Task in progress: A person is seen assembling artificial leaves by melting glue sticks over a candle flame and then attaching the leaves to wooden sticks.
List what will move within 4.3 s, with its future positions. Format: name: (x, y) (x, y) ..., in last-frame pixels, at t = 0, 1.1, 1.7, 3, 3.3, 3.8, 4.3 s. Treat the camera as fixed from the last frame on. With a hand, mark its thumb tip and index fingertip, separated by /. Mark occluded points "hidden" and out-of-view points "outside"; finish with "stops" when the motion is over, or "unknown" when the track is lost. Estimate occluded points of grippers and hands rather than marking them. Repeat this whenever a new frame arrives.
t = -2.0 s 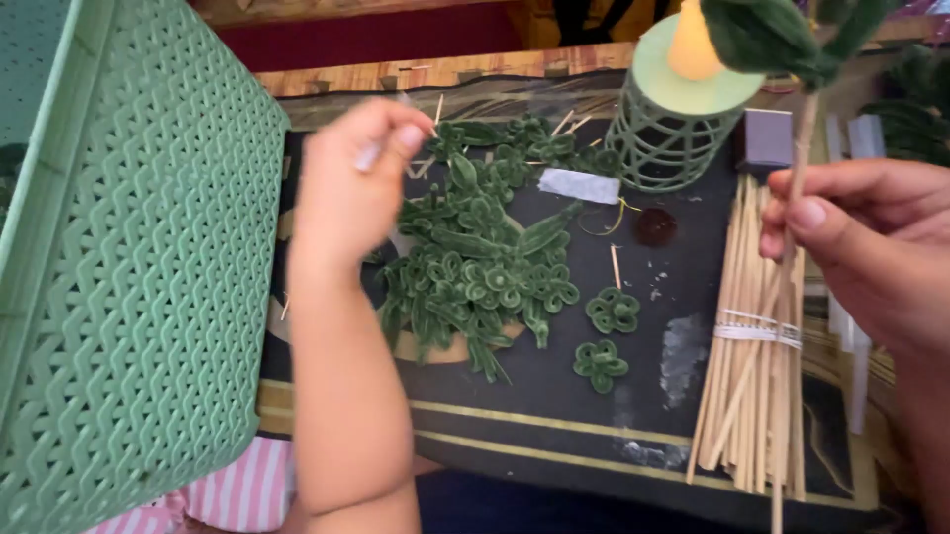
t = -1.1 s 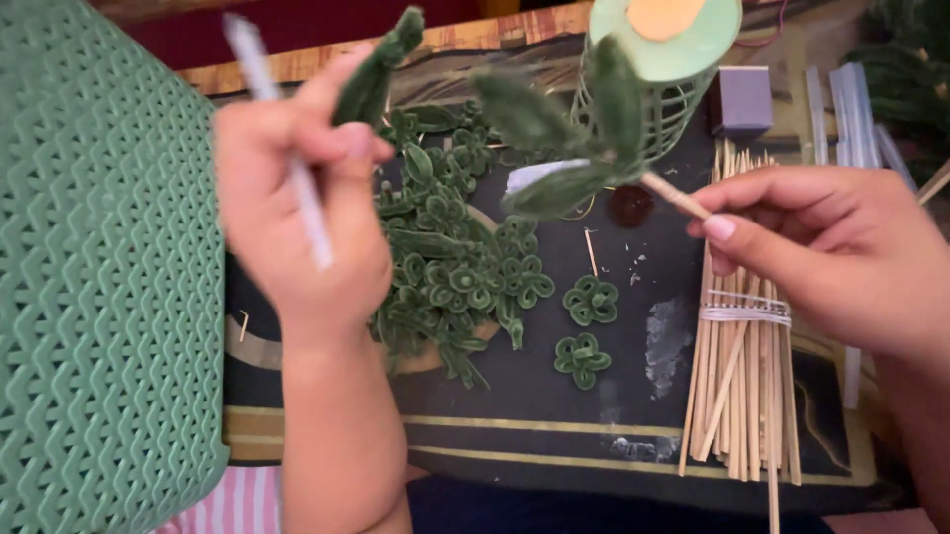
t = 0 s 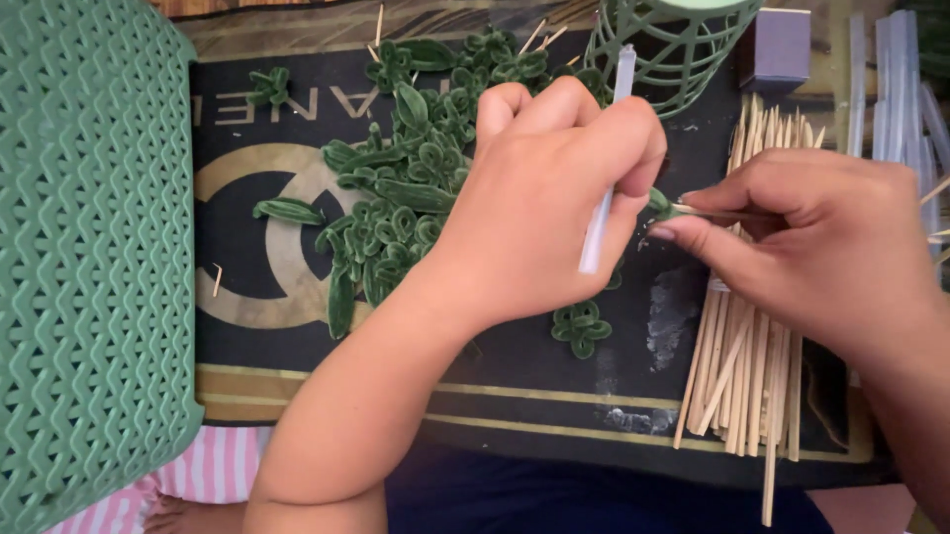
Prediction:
short translucent glue stick: (609, 160) hidden (330, 120) (506, 112) (565, 142) outside outside
wooden skewer with green leaves: (690, 211) (701, 170) (762, 108) (794, 86) (770, 78) (947, 51) outside
green pipe-cleaner leaf: (658, 202) (727, 120) (767, 55) (806, 54) (757, 90) outside outside
green pipe-cleaner leaf: hidden hidden hidden (578, 153) (622, 184) (601, 197) (601, 197)
right hand: (662, 225)/(694, 213) (716, 203)/(759, 189) (777, 136)/(798, 145) (758, 139)/(812, 108) (795, 104)/(793, 89) outside/(827, 101) outside/(892, 29)

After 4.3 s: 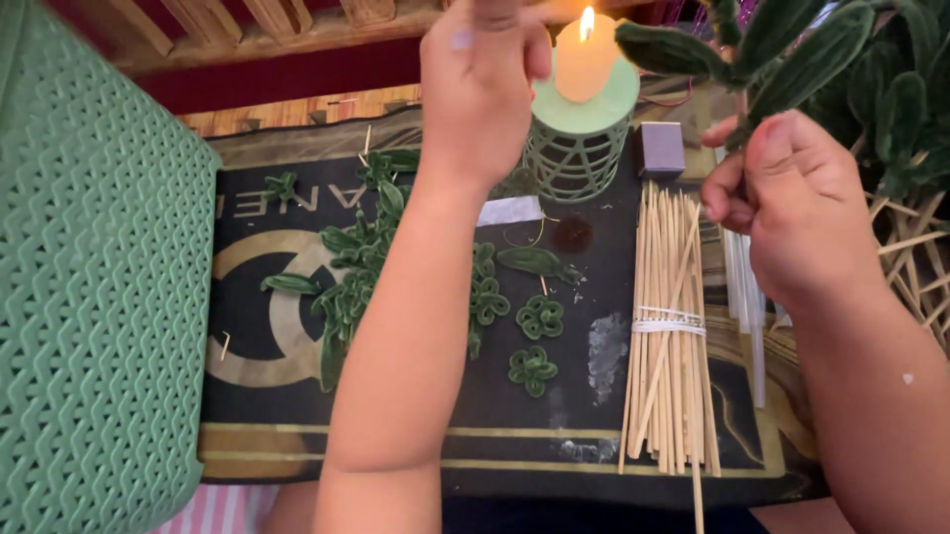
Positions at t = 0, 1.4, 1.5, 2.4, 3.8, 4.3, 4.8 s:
short translucent glue stick: (463, 33) (505, 41) (504, 42) (509, 42) stops
wooden skewer with green leaves: (742, 119) (755, 97) (754, 98) (744, 103) (735, 106) stops
green pipe-cleaner leaf: (813, 62) (807, 45) (806, 46) (790, 52) (779, 55) stops
left hand: outside/(557, 55) (538, 29)/(525, 26) (539, 28)/(526, 25) (542, 27)/(535, 29) (542, 26)/(537, 35) (543, 24)/(540, 37) (542, 28)/(541, 41)
right hand: (767, 116)/(710, 144) (759, 127)/(763, 137) (758, 127)/(761, 138) (748, 132)/(751, 138) (743, 132)/(743, 142) stops

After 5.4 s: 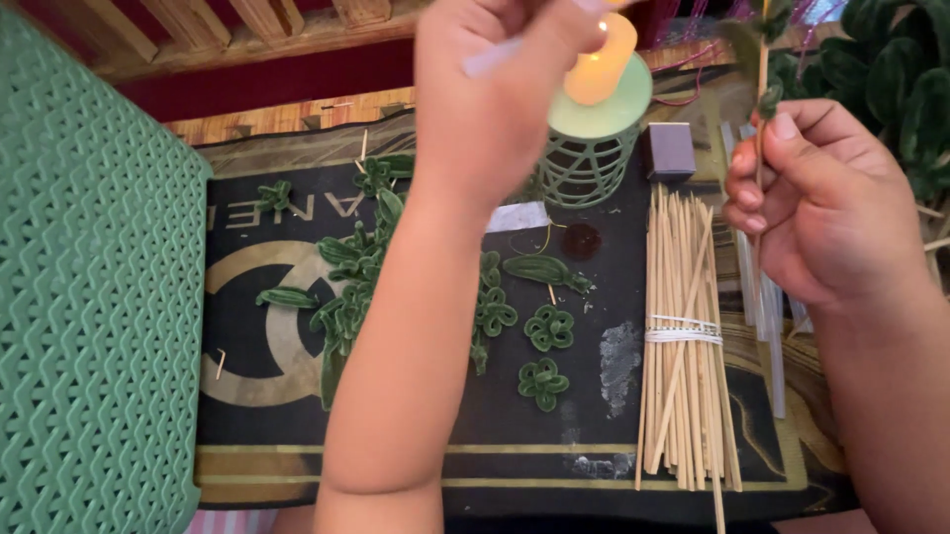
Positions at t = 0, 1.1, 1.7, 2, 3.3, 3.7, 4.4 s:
short translucent glue stick: (520, 44) (718, 173) (703, 138) (721, 138) (623, 141) (527, 230) (542, 262)
wooden skewer with green leaves: (762, 104) (754, 101) (756, 106) (769, 99) (874, 83) (829, 105) (758, 139)
green pipe-cleaner leaf: (773, 67) (796, 48) (794, 54) (803, 51) hidden (869, 55) (799, 90)
green pipe-cleaner leaf: (543, 270) (543, 270) (543, 270) (543, 270) (543, 270) (543, 270) (571, 293)
left hand: (598, 26)/(568, 38) (737, 152)/(724, 169) (730, 135)/(722, 127) (740, 132)/(733, 115) (676, 92)/(697, 94) (551, 250)/(551, 254) (506, 302)/(542, 286)
right hand: (770, 124)/(777, 133) (755, 145)/(770, 129) (762, 152)/(771, 133) (777, 151)/(786, 128) (865, 109)/(895, 88) (817, 138)/(844, 114) (765, 175)/(772, 147)

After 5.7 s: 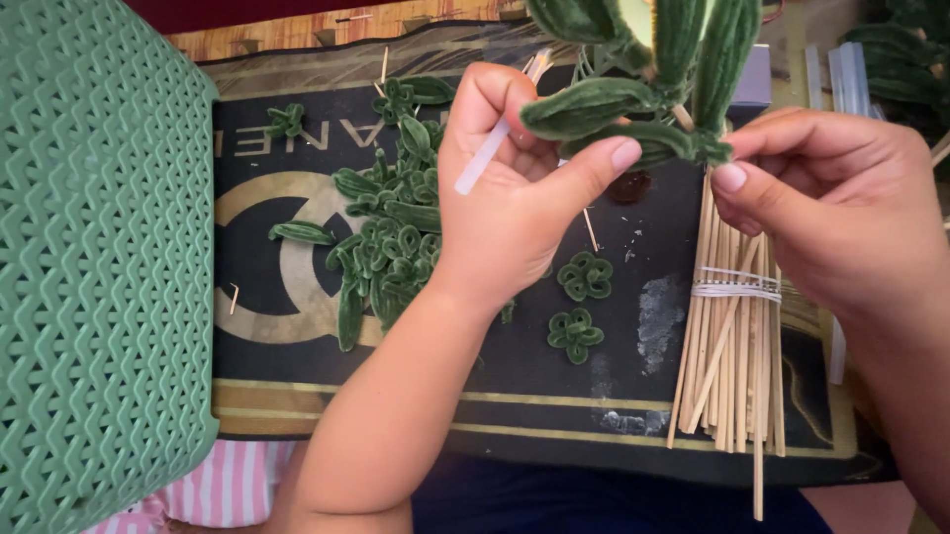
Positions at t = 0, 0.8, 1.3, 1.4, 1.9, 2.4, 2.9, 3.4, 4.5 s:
short translucent glue stick: (500, 128) (515, 151) (538, 167) (537, 168) (524, 157) (522, 158) (504, 138) (511, 138) (517, 158)
wooden skewer with green leaves: (695, 133) (704, 131) (714, 131) (714, 132) (710, 143) (714, 172) (690, 146) (693, 135) (698, 169)
green pipe-cleaner leaf: (726, 62) (746, 68) (748, 74) (749, 75) (764, 87) (724, 111) (721, 81) (715, 72) (763, 126)
green pipe-cleaner leaf: (646, 139) (647, 139) (663, 147) (662, 149) (654, 155) (687, 184) (658, 162) (662, 154) (668, 192)
left hand: (623, 151)/(531, 130) (636, 151)/(541, 143) (661, 167)/(565, 150) (661, 170)/(565, 152) (645, 170)/(552, 149) (639, 177)/(549, 152) (617, 171)/(535, 135) (621, 169)/(540, 136) (635, 181)/(551, 150)
right hand: (717, 175)/(725, 149) (704, 182)/(739, 161) (733, 152)/(753, 171) (735, 157)/(758, 170) (744, 166)/(757, 176) (748, 183)/(758, 208) (783, 182)/(730, 157) (721, 154)/(743, 140) (695, 219)/(758, 186)

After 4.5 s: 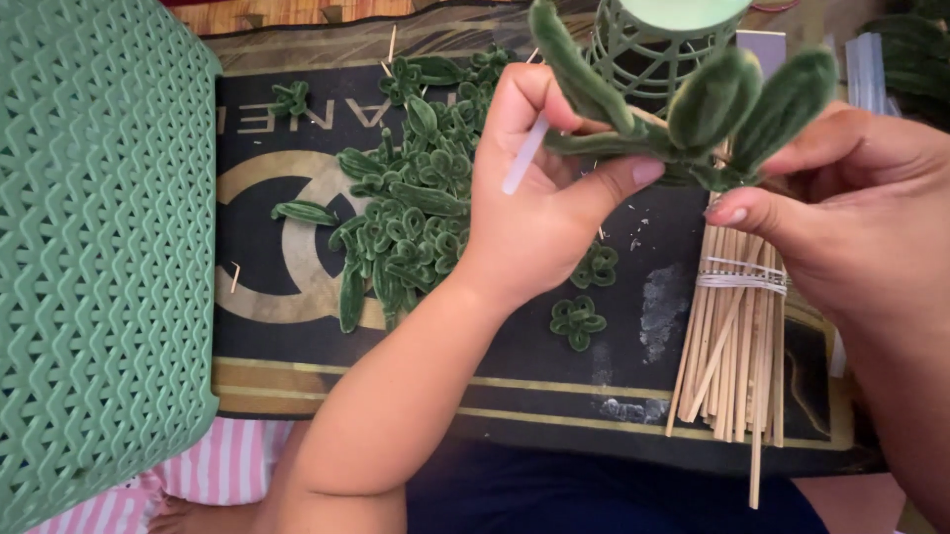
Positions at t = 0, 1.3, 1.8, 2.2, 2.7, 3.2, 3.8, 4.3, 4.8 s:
short translucent glue stick: (533, 136) (536, 132) (528, 126) (531, 126) (533, 129) (548, 139) (543, 130) (507, 109) (512, 107)
wooden skewer with green leaves: (715, 154) (705, 141) (701, 122) (707, 119) (709, 116) (720, 137) (720, 129) outside outside
green pipe-cleaner leaf: (782, 113) (726, 82) (724, 64) (736, 60) (734, 60) (748, 71) (755, 70) hidden hidden
green pipe-cleaner leaf: (686, 175) (680, 157) (673, 141) (679, 143) (674, 139) (690, 154) (676, 149) hidden hidden
left hand: (653, 163)/(569, 130) (646, 164)/(575, 121) (634, 151)/(554, 119) (641, 151)/(559, 119) (649, 153)/(566, 124) (662, 165)/(580, 130) (672, 180)/(580, 113) (615, 146)/(533, 114) (609, 130)/(541, 111)
right hand: (708, 207)/(774, 174) (695, 242)/(737, 141) (709, 153)/(750, 137) (719, 148)/(759, 123) (712, 160)/(747, 123) (724, 142)/(749, 149) (739, 215)/(746, 162) outside outside

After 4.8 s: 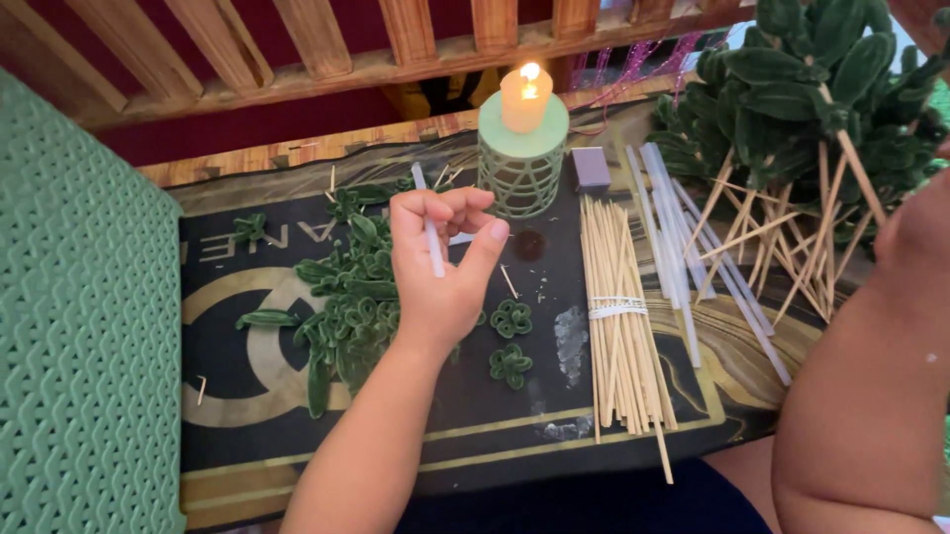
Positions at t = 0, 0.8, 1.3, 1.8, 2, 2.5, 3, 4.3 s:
short translucent glue stick: (429, 220) (504, 271) (544, 302) (494, 286) (525, 288) (529, 296) (526, 309) (535, 298)
left hand: (494, 225)/(448, 219) (558, 321)/(519, 288) (569, 327)/(551, 326) (541, 297)/(515, 311) (565, 303)/(554, 304) (561, 298)/(539, 316) (561, 314)/(537, 329) (558, 315)/(551, 315)
right hand: (919, 106)/(928, 69) (562, 307)/(584, 276) (582, 313)/(597, 286) (587, 314)/(611, 273) (589, 323)/(608, 280) (575, 330)/(597, 287) (582, 320)/(599, 282) (580, 323)/(599, 281)

